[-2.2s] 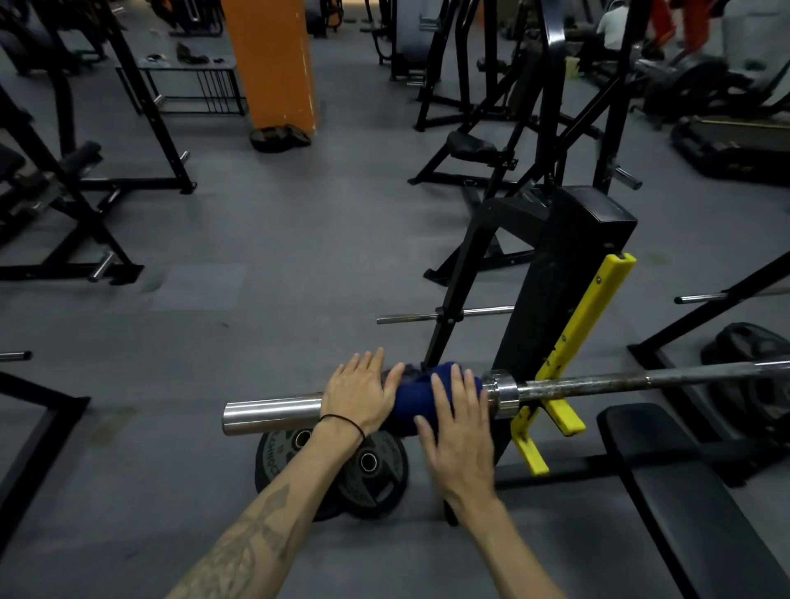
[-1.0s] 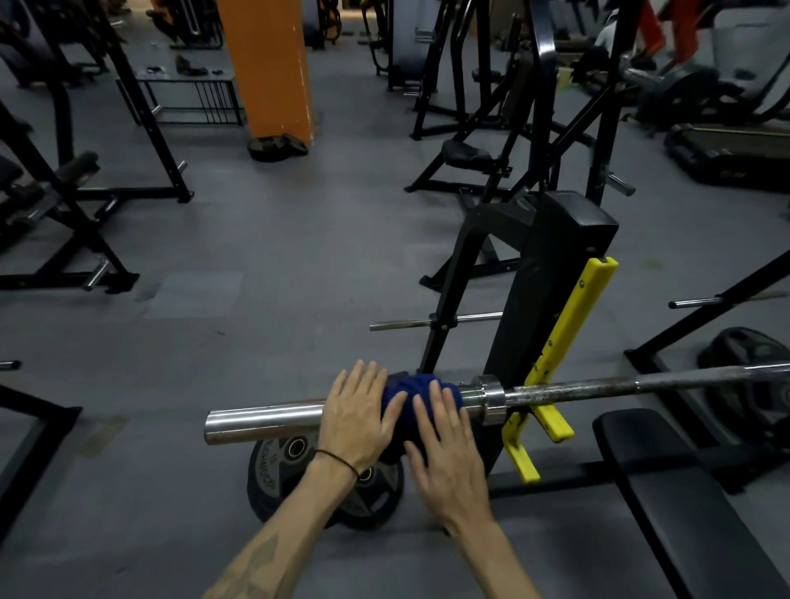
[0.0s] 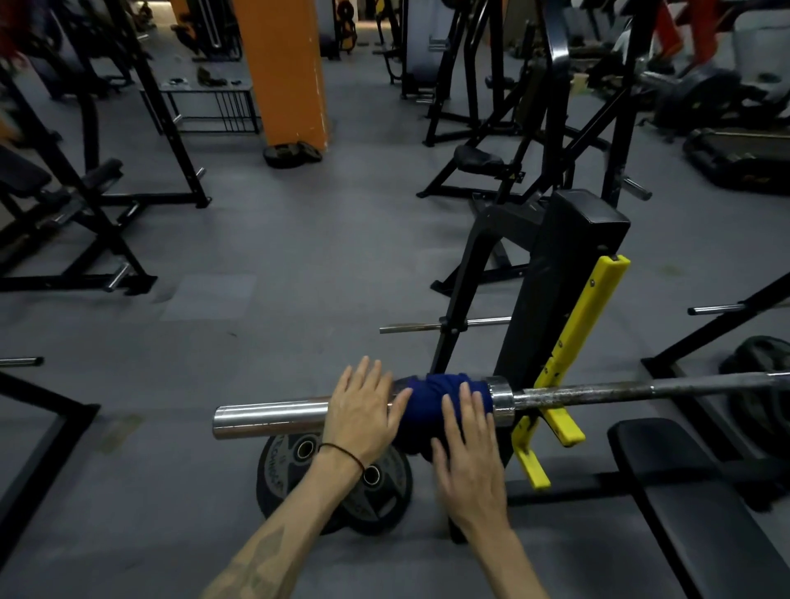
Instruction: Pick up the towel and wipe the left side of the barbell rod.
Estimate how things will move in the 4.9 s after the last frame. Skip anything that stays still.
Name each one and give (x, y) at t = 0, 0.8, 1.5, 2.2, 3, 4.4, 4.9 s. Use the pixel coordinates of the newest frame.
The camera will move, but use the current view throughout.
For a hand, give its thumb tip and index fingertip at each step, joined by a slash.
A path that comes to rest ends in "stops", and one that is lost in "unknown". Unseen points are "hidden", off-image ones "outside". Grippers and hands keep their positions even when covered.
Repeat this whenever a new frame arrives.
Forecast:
blue towel: (432, 401) (438, 398) (430, 403) (441, 401) (428, 393) (456, 402) (434, 407)
steel barbell: (580, 394) (582, 397) (582, 396) (582, 397) (577, 392) (588, 397) (596, 397)
left hand: (405, 385)/(385, 377) (407, 377)/(394, 389) (407, 368)/(388, 352) (422, 388)/(397, 357) (417, 388)/(395, 360) (423, 387)/(394, 361) (417, 371)/(387, 346)
right hand: (438, 440)/(454, 394) (400, 449)/(419, 400) (437, 433)/(456, 391) (427, 438)/(456, 394) (425, 445)/(438, 396) (418, 456)/(447, 399) (447, 460)/(459, 398)

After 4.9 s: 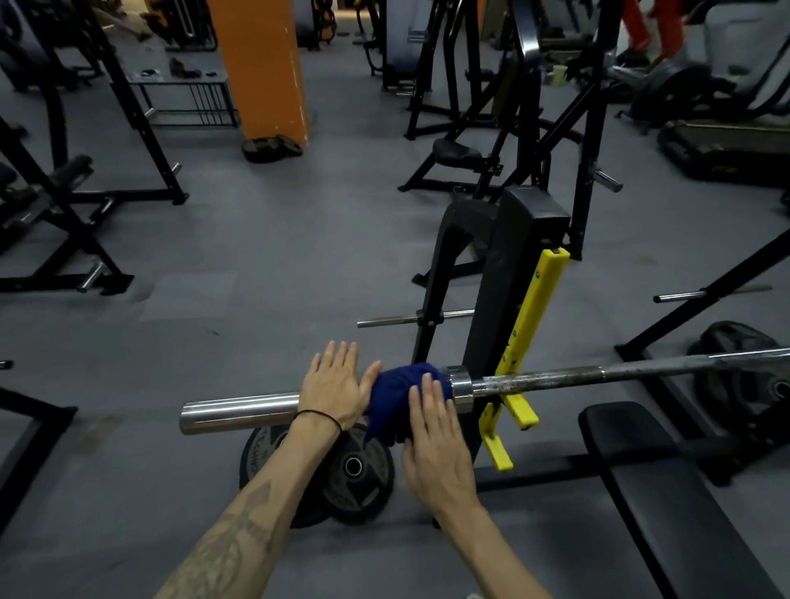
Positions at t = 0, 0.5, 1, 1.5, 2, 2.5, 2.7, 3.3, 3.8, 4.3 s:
blue towel: (397, 395) (411, 386) (404, 381) (398, 381) (518, 375) (522, 409) (487, 373) (488, 377) (492, 381) (492, 365)
steel barbell: (546, 380) (538, 378) (546, 378) (545, 378) (591, 373) (597, 375) (593, 374) (583, 374) (585, 373) (578, 373)
left hand: (378, 362)/(353, 339) (380, 369)/(355, 344) (377, 360)/(355, 340) (378, 357)/(353, 341) (423, 363)/(397, 344) (461, 358)/(434, 343) (462, 362)/(434, 345) (445, 348)/(437, 351) (471, 364)/(450, 355) (432, 351)/(417, 344)
right hand: (410, 445)/(420, 386) (375, 466)/(397, 402) (385, 457)/(387, 390) (388, 439)/(400, 380) (508, 396)/(548, 351) (470, 422)/(471, 367) (484, 445)/(480, 375) (482, 455)/(479, 385) (485, 457)/(481, 392) (441, 399)/(443, 350)

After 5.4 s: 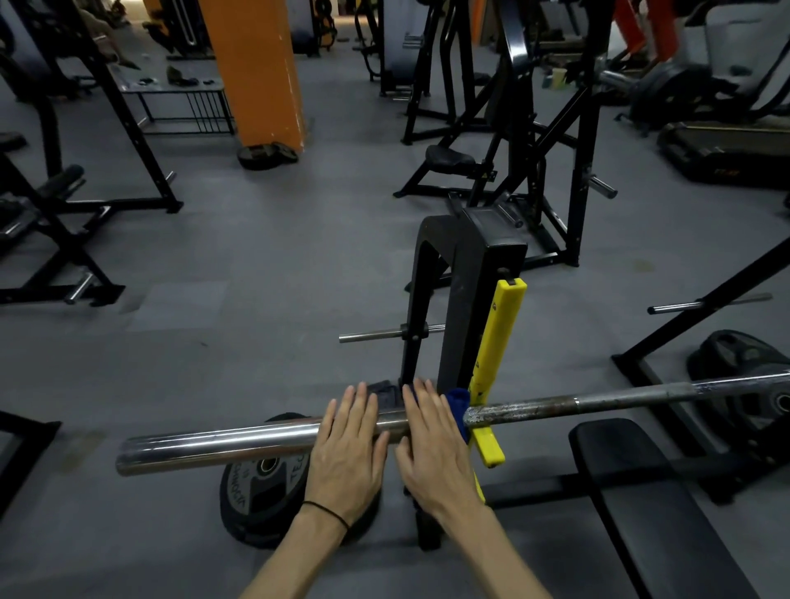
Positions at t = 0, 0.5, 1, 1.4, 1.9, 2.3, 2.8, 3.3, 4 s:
blue towel: (456, 408) (443, 431) (464, 439) (457, 441) (465, 440) (459, 441) (465, 436) (468, 438) (440, 421)
left hand: (383, 430)/(370, 397) (390, 397)/(371, 393) (379, 427)/(365, 400) (379, 377)/(365, 363) (384, 420)/(368, 394) (376, 365)/(364, 359) (392, 397)/(381, 375) (384, 371)/(371, 351) (405, 396)/(391, 382)
right hand: (404, 436)/(408, 385) (405, 499)/(413, 429) (404, 455)/(408, 394) (406, 495)/(414, 421) (409, 461)/(413, 401) (407, 462)/(412, 405) (403, 445)/(412, 389) (455, 474)/(424, 397) (461, 461)/(452, 407)

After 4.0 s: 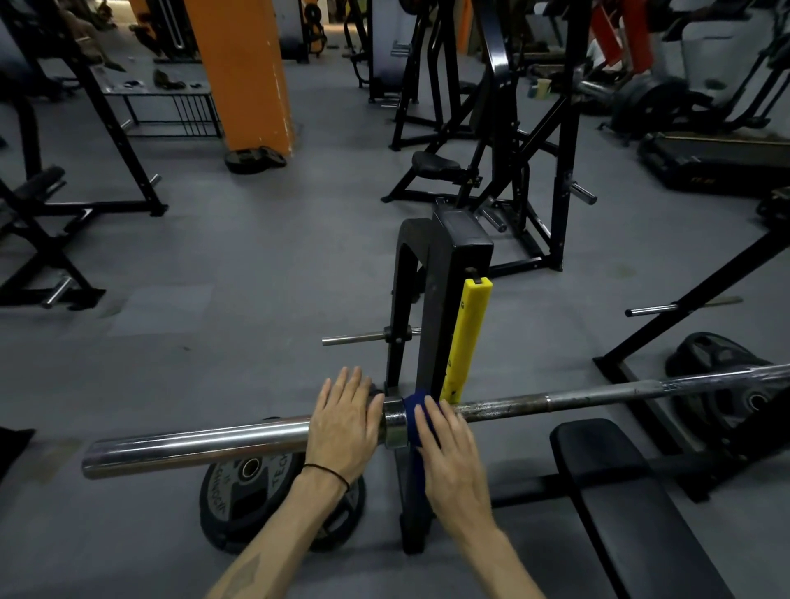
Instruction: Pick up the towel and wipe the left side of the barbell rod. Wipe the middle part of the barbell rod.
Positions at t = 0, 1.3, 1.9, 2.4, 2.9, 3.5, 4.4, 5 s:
blue towel: (415, 420) (431, 414) (434, 435) (435, 427) (440, 432) (438, 428) (466, 441) (469, 442)
left hand: (379, 395)/(367, 382) (415, 404)/(394, 379) (406, 396)/(383, 365) (416, 394)/(394, 366) (425, 397)/(403, 372) (422, 396)/(401, 371) (419, 395)/(401, 379) (415, 399)/(401, 387)
right hand: (435, 460)/(426, 406) (435, 472)/(443, 415) (444, 454)/(459, 412) (445, 456)/(451, 413) (428, 442)/(451, 410) (425, 456)/(441, 419) (515, 426)/(533, 403) (503, 421)/(521, 393)

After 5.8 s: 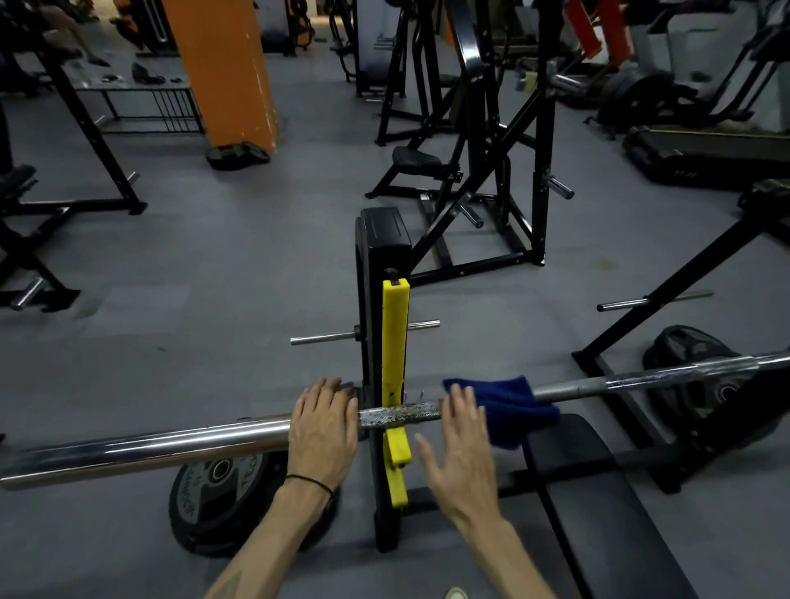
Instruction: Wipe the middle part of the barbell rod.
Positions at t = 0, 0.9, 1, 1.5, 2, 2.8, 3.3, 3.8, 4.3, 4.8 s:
blue towel: (504, 409) (458, 407) (453, 419) (423, 405) (429, 415) (475, 433) (411, 406) (412, 408) (418, 408) (425, 407)
steel barbell: (438, 410) (514, 397) (519, 396) (495, 401) (499, 401) (486, 402) (487, 402) (490, 402) (490, 402) (498, 400)
left hand: (349, 401)/(348, 396) (373, 427)/(367, 408) (371, 427)/(366, 404) (368, 439)/(373, 401) (359, 436)/(370, 400) (367, 444)/(375, 416) (359, 451)/(362, 428) (363, 446)/(357, 430) (361, 438)/(360, 425) (363, 427)/(362, 422)
right hand: (418, 430)/(449, 391) (455, 431)/(462, 386) (460, 430)/(464, 388) (434, 439)/(424, 396) (439, 415)/(435, 391) (406, 422)/(401, 404) (415, 427)/(410, 405) (418, 427)/(414, 407) (423, 431)/(416, 409) (432, 423)/(426, 404)

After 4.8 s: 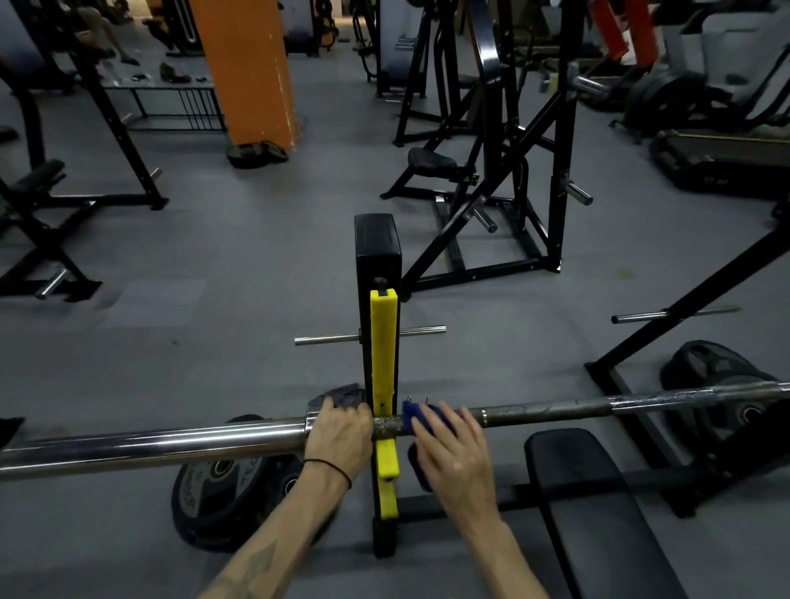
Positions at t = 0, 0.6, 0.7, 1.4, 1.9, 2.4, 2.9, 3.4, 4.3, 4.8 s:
blue towel: (417, 420) (429, 446) (429, 452) (469, 449) (473, 443) (483, 440) (472, 418) (449, 421) (442, 410) (449, 418)
steel barbell: (494, 416) (515, 414) (512, 413) (489, 416) (492, 415) (502, 415) (503, 414) (488, 414) (502, 418) (513, 413)
left hand: (353, 437)/(353, 431) (340, 450)/(352, 436) (341, 443)/(354, 435) (362, 433)/(356, 422) (345, 444)/(354, 439) (367, 429)/(360, 417) (341, 451)/(354, 414) (366, 432)/(354, 418) (344, 428)/(351, 431) (362, 429)/(355, 419)
right hand: (423, 437)/(418, 416) (448, 425)/(447, 408) (446, 425)/(446, 407) (399, 432)/(393, 416) (399, 435)/(393, 416) (422, 427)/(419, 409) (427, 431)/(427, 409) (406, 426)/(407, 410) (433, 422)/(434, 409) (447, 421)/(447, 407)

